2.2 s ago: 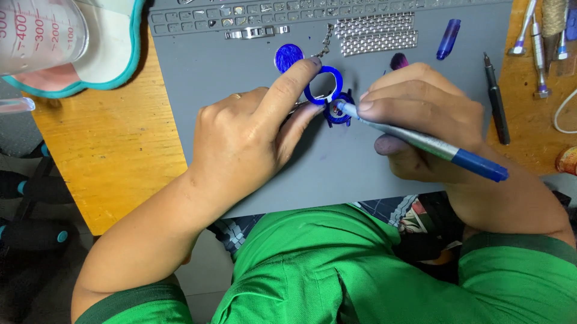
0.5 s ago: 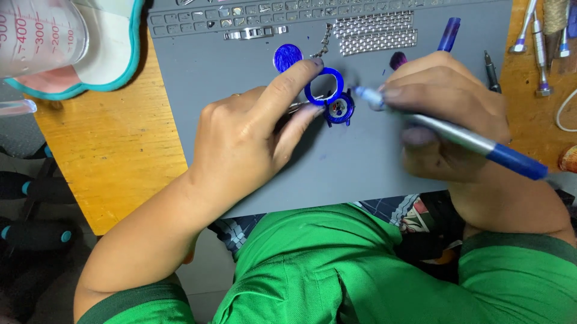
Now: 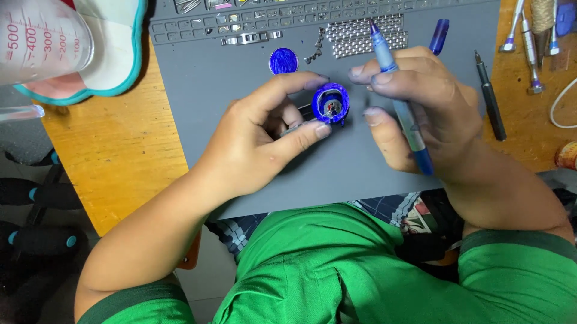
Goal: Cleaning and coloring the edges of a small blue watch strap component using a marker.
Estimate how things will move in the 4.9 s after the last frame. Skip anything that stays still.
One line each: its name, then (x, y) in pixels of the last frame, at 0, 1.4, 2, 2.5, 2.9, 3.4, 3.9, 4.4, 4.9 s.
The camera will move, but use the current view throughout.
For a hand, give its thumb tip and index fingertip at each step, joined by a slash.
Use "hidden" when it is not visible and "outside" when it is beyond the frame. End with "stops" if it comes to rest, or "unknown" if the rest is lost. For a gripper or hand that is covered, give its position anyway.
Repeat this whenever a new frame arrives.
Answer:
blue and silver marker: (401, 101) (370, 127) (370, 118) (371, 113) (405, 103) (454, 142) (427, 145) (420, 148) (420, 149)
blue plastic ring: (330, 103) (337, 111) (337, 104) (338, 94) (328, 90) (324, 91) (328, 109) (333, 118) (335, 119)
thin metal tool with white end cap: (293, 129) (298, 160) (297, 154) (315, 111) (306, 109) (301, 114) (302, 121) stops
left hand: (325, 131)/(324, 87) (322, 124)/(343, 111) (321, 134)/(334, 106) (314, 122)/(315, 116) (302, 112)/(317, 121) (313, 127)/(327, 65) (325, 136)/(328, 81) (328, 142)/(333, 90) (329, 142)/(334, 90)
right hand: (370, 108)/(383, 83) (350, 131)/(343, 116) (349, 114)/(343, 107) (344, 112)/(350, 98) (360, 115)/(391, 90) (404, 137)/(398, 114) (381, 138)/(374, 116) stops

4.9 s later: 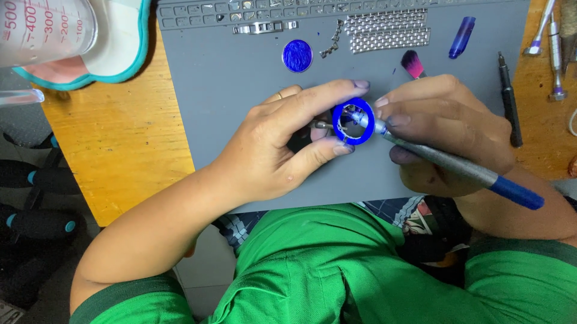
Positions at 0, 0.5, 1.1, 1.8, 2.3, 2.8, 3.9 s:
blue and silver marker: (445, 159) (462, 151) (462, 152) (458, 160) (445, 168) (436, 172) (434, 178)
blue plastic ring: (353, 121) (356, 126) (356, 126) (354, 124) (353, 119) (350, 115) (349, 110)
right hand: (398, 147)/(393, 124) (411, 145)/(392, 122) (410, 139)/(398, 118) (406, 147)/(394, 127) (395, 159)/(392, 129) (392, 161)/(388, 128) (380, 142)/(387, 127)

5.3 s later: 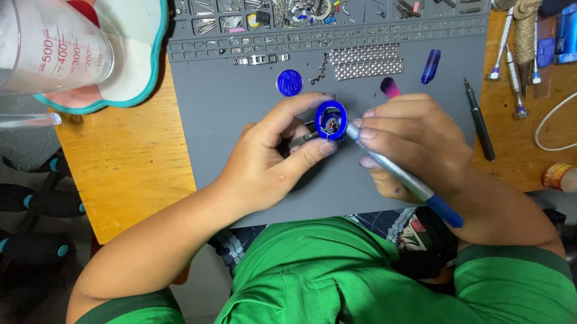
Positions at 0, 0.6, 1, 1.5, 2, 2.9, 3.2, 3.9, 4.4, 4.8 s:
blue and silver marker: (398, 174) (394, 144) (406, 135) (395, 158) (383, 158) (380, 161) (378, 162) (375, 164) (375, 164) (368, 166)
blue plastic ring: (331, 120) (338, 131) (332, 125) (323, 114) stops
thin metal tool with white end cap: (304, 139) (312, 145) (308, 144) (303, 123) (300, 122) stops
left hand: (331, 146)/(327, 102) (337, 155)/(334, 113) (335, 151)/(332, 109) (325, 140)/(321, 101) (326, 144)/(323, 104) (324, 144)/(321, 103) stops
right hand: (369, 153)/(367, 136) (361, 146)/(375, 127) (383, 132)/(383, 114) (365, 150)/(360, 128) (354, 149)/(350, 129) (351, 149)/(348, 128) (349, 150)/(348, 128) (345, 149)/(344, 128) (347, 151)/(346, 126) (341, 153)/(339, 131)

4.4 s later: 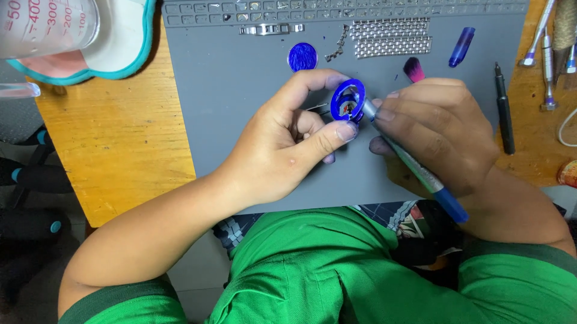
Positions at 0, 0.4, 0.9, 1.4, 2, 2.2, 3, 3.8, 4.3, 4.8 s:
blue and silver marker: (410, 162) (402, 164) (407, 164) (410, 163) (403, 165) (406, 164) (454, 150) (421, 110) (418, 142) (408, 143)
blue plastic ring: (348, 100) (348, 101) (347, 101) (349, 105) (348, 103) (347, 103) (343, 94) (357, 106) (342, 84) (340, 86)
thin metal tool with white end cap: (318, 107) (318, 107) (318, 108) (319, 107) (319, 107) (318, 106) (316, 107) (322, 154) (316, 141) (315, 142)
left hand: (349, 132)/(344, 89) (349, 132)/(346, 89) (349, 131)/(346, 90) (351, 136)/(345, 89) (350, 133)/(344, 92) (350, 134)/(343, 94) (342, 123)/(342, 94) (340, 115)/(361, 109) (326, 98)/(343, 93) (328, 100)/(343, 93)
right hand: (376, 145)/(380, 116) (370, 147)/(370, 121) (371, 146)/(372, 120) (372, 145)/(373, 123) (369, 143)/(371, 119) (372, 141)/(375, 117) (418, 130)/(422, 107) (401, 97)/(397, 90) (382, 127)/(379, 103) (375, 125)/(372, 106)

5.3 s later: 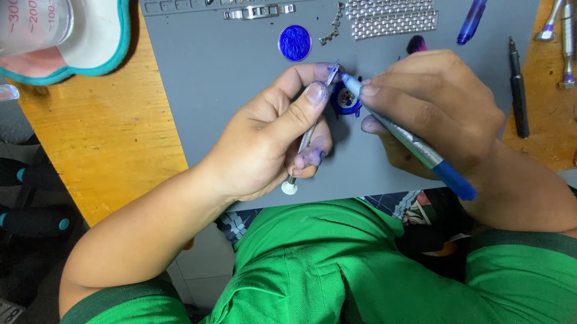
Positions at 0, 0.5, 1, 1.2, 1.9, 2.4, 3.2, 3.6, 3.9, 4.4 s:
blue and silver marker: (408, 139) (409, 140) (393, 141) (397, 144) (439, 77) (426, 98) (434, 117) (445, 111) (446, 135) (407, 134)
blue plastic ring: (332, 76) (333, 78) (331, 78) (330, 77) (345, 99) (353, 110) (347, 108) (325, 69) (324, 69) (324, 76)
thin metal tool with white end cap: (306, 140) (305, 141) (304, 141) (304, 142) hidden hidden (316, 124) (298, 130) (302, 136) (307, 140)
left hand: (317, 93)/(337, 83) (318, 94)/(338, 84) (317, 95)/(335, 85) (318, 94)/(335, 85) (332, 112)/(341, 72) (329, 114)/(349, 80) (351, 147)/(357, 120) (301, 86)/(335, 46) (310, 89)/(342, 58) (314, 93)/(338, 88)
right hand: (370, 123)/(366, 97) (367, 124)/(363, 100) (359, 123)/(358, 101) (361, 123)/(360, 103) (392, 85)/(411, 50) (375, 105)/(394, 73) (392, 120)/(406, 114) (409, 103)/(410, 84) (393, 121)/(391, 93) (370, 125)/(364, 100)

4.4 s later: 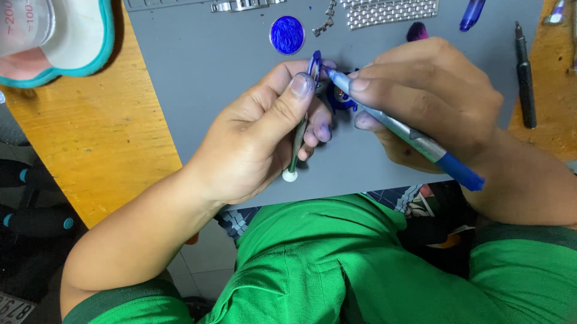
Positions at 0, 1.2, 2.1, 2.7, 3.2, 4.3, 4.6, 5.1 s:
blue and silver marker: (403, 130) (402, 135) (407, 135) (410, 145) (408, 146) (431, 143) (436, 142) (460, 133)
blue plastic ring: (314, 69) (324, 77) (327, 78) (329, 85) (330, 89) (338, 94) (340, 95) (347, 102)
thin metal tool with white end cap: (298, 138) (292, 159) hidden hidden hidden hidden hidden (301, 133)
left hand: (303, 87)/(330, 82) (319, 105)/(335, 80) (321, 108)/(331, 82) (323, 119)/(322, 77) (322, 122)/(323, 81) (327, 125)/(330, 77) (330, 125)/(334, 78) (330, 128)/(340, 76)
right hand: (364, 121)/(357, 94) (362, 118)/(356, 95) (362, 119)/(355, 95) (359, 131)/(353, 104) (361, 132)/(354, 104) (376, 132)/(367, 103) (390, 134)/(372, 114) (396, 123)/(383, 100)

